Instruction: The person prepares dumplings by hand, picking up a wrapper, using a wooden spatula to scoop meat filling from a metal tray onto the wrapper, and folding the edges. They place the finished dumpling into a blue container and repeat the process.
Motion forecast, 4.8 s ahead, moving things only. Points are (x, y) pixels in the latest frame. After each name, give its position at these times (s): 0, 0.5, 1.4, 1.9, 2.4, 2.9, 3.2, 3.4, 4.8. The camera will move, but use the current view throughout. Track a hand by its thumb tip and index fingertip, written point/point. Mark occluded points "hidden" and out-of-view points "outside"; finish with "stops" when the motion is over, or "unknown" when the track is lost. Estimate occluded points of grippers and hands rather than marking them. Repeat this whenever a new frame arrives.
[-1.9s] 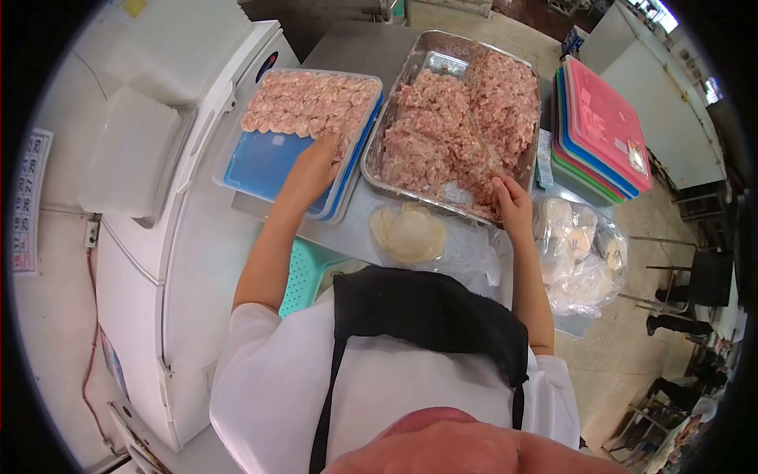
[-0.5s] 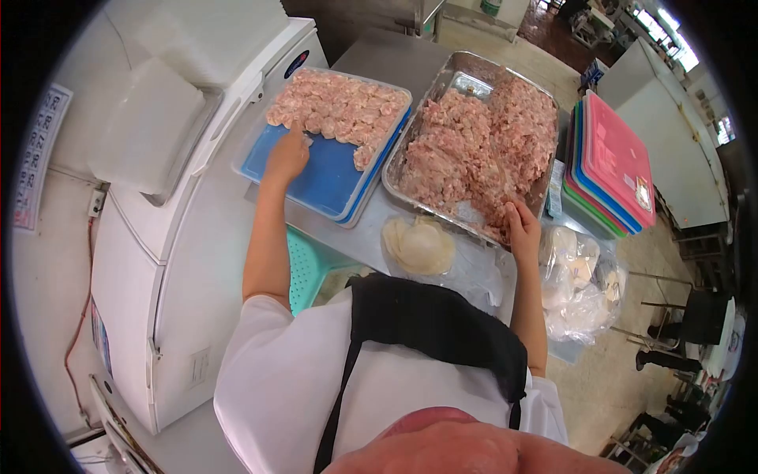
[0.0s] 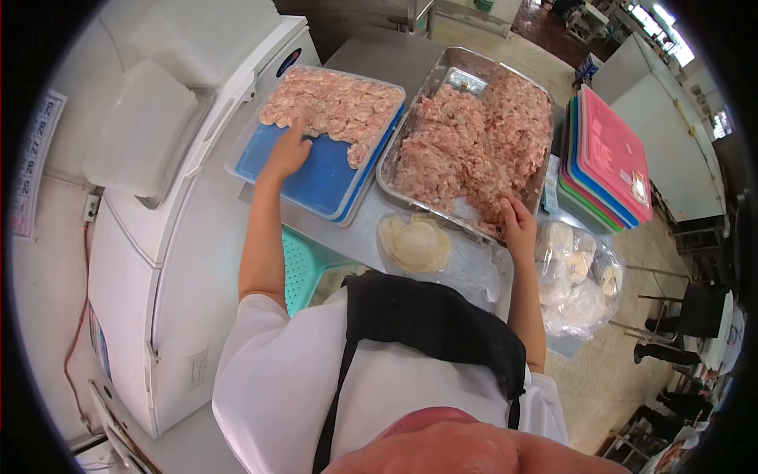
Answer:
wooden spatula: (499, 187) (496, 186) (504, 176) (498, 191) (504, 213) (503, 203) (486, 216) (499, 208) (502, 179)
dumpling wrapper with meat filling: hidden hidden hidden (434, 250) (429, 227) (418, 185) (412, 188) (415, 188) (445, 184)
left hand: (305, 141)/(302, 110) (323, 149)/(324, 115) (387, 186)/(398, 167) (427, 255)/(433, 245) (423, 217)/(429, 217) (417, 193)/(425, 190) (397, 164)/(424, 176) (409, 174)/(426, 183) (434, 165)/(461, 172)
right hand: (503, 203)/(500, 198) (503, 204)/(498, 200) (533, 197)/(534, 197) (512, 214)/(513, 217) (502, 235)/(504, 237) (516, 207)/(527, 213) (504, 222)/(509, 227) (510, 216)/(521, 223) (510, 194)/(490, 197)

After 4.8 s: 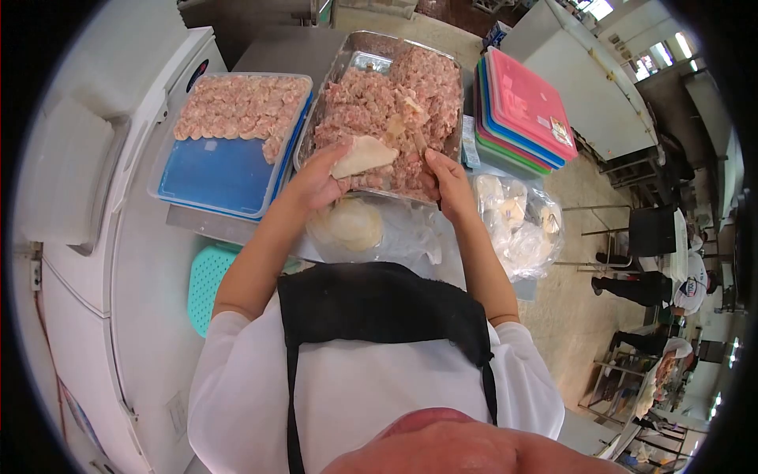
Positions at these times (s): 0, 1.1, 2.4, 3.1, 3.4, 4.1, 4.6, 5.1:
wooden spatula: (418, 140) (435, 129) (391, 130) (398, 139) (384, 145) (400, 162) (408, 125) (407, 127)
dumpling wrapper with meat filling: (362, 155) (359, 143) (361, 113) (349, 125) (358, 126) (373, 119) (366, 120) (376, 124)
left hand: (349, 138)/(376, 141) (357, 130)/(368, 123) (316, 94)/(355, 91) (329, 110)/(343, 105) (327, 100)/(356, 101) (369, 137)/(379, 104) (378, 139)/(361, 72) (396, 145)/(396, 124)
right hand: (429, 152)/(410, 160) (443, 140)/(431, 147) (396, 140)/(394, 129) (421, 162)/(423, 155) (418, 166)/(418, 153) (410, 166)/(416, 184) (437, 148)/(432, 152) (444, 149)/(439, 152)

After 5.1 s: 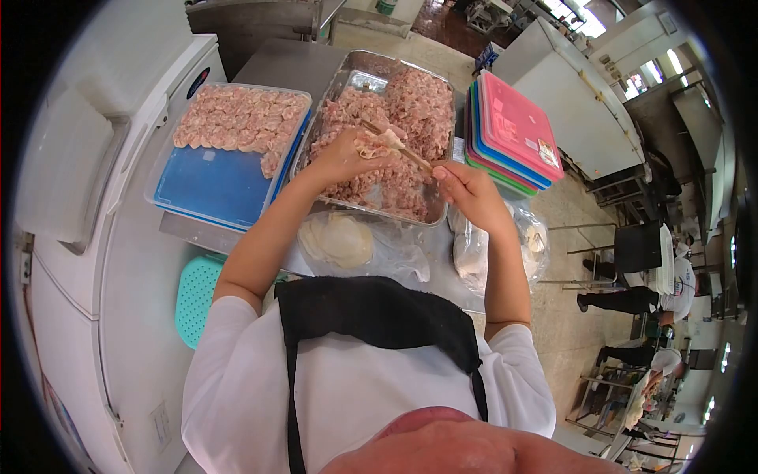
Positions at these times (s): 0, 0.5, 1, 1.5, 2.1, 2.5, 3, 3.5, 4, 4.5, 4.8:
wooden spatula: (403, 149) (464, 135) (406, 163) (408, 158) (406, 171) (388, 188) (412, 166) (395, 186) (406, 185) (401, 172) (401, 168)
dumpling wrapper with meat filling: (373, 145) (358, 150) (371, 158) (386, 162) (351, 151) (330, 138) (351, 152) (360, 177) (349, 159) (373, 158) (361, 155)
left hand: (391, 166)/(391, 146) (357, 156)/(360, 134) (375, 162)/(383, 110) (386, 182)/(387, 152) (360, 172)/(350, 132) (349, 152)/(338, 116) (373, 169)/(365, 127) (377, 195)/(376, 173) (361, 173)/(354, 146) (378, 183)/(382, 155) (377, 172)/(371, 152)
right hand: (437, 172)/(431, 175) (485, 156)/(468, 170) (433, 186)/(430, 174) (398, 174)/(409, 164) (403, 183)/(408, 169) (412, 188)/(417, 187) (436, 179)/(429, 189) (416, 205)/(412, 192) (427, 195)/(429, 192) (432, 186)/(431, 174) (421, 189)/(420, 178)

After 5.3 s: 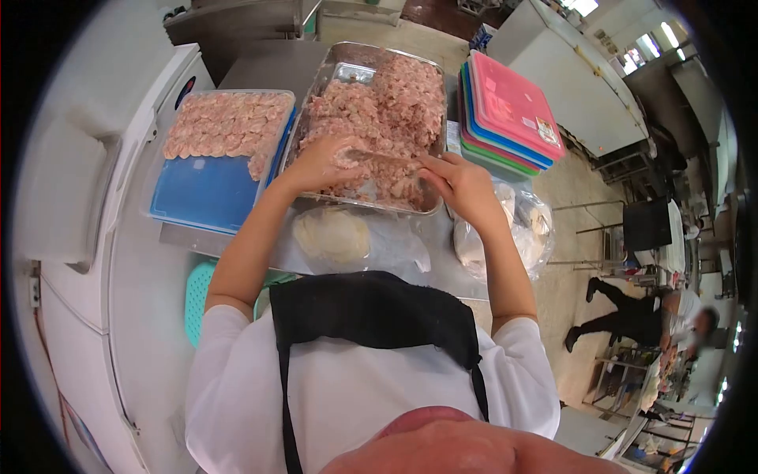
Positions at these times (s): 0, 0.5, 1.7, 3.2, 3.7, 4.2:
wooden spatula: (388, 159) (370, 164) (392, 159) (349, 176) (349, 171) (356, 147)
dumpling wrapper with meat filling: (347, 156) (342, 157) (240, 161) stops
dumpling wrapper with meat filling: hidden hidden hidden (347, 237) (300, 181) (306, 140)
left hand: (358, 177)/(359, 145) (348, 175)/(349, 141) (248, 172)/(227, 134) (344, 231)/(346, 223) (293, 172)/(296, 160) (282, 128)/(301, 118)
right hand: (422, 178)/(420, 162) (407, 185)/(403, 173) (404, 167)/(397, 169) (365, 181)/(368, 183) (364, 176)/(370, 176) (371, 160)/(369, 167)

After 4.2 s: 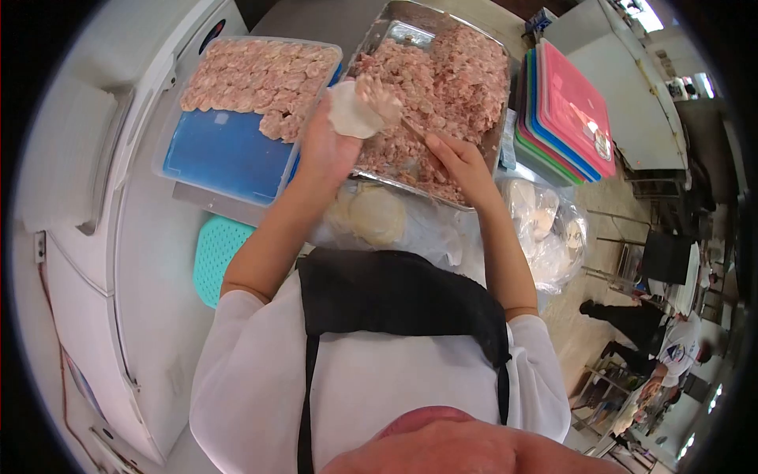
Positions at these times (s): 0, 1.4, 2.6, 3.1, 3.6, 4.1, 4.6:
wooden spatula: (411, 127) (425, 159) (429, 159) (468, 136) (427, 145) (465, 157) (421, 156)
dumpling wrapper with meat filling: (354, 109) (383, 139) (386, 137) (390, 126) (380, 128) (230, 124) (254, 115)
left hand: (326, 92)/(350, 82) (389, 165)/(400, 136) (405, 174)/(410, 140) (404, 150)/(405, 108) (398, 158)/(398, 113) (242, 134)/(225, 106) (261, 125)/(247, 92)
right hand: (427, 147)/(422, 152) (447, 180)/(443, 163) (458, 187)/(450, 167) (504, 174)/(499, 153) (467, 178)/(465, 159) (482, 177)/(480, 163) (454, 161)/(462, 163)

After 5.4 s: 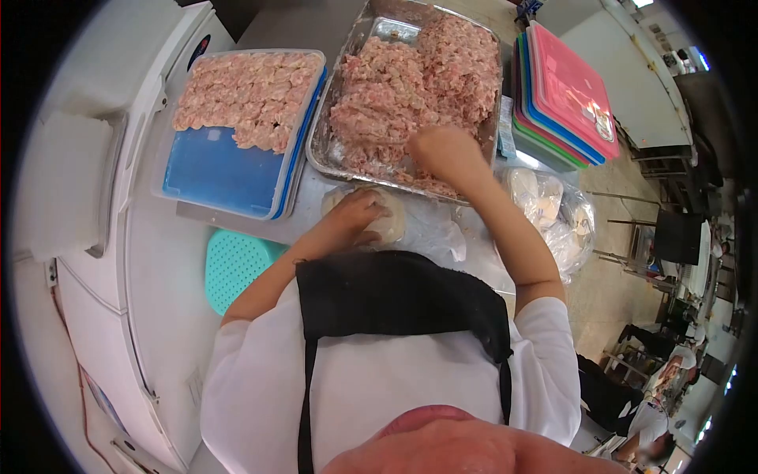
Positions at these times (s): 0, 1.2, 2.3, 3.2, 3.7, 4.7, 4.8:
wooden spatula: (391, 143) (416, 138) (420, 145) (423, 141) (445, 149) (407, 143) (422, 142)
dumpling wrapper with meat filling: (381, 216) (378, 107) (376, 123) (386, 132) (375, 115) (357, 128) (304, 124)
left hand: (379, 231)/(387, 217) (319, 83)/(369, 73) (381, 160)/(407, 118) (409, 165)/(416, 122) (390, 146)/(391, 104) (381, 155)/(374, 124) (330, 162)/(325, 124)
right hand: (422, 152)/(426, 152) (424, 153)/(420, 135) (449, 171)/(443, 157) (464, 179)/(459, 155) (475, 167)/(474, 159) (452, 168)/(447, 147) (465, 170)/(461, 150)

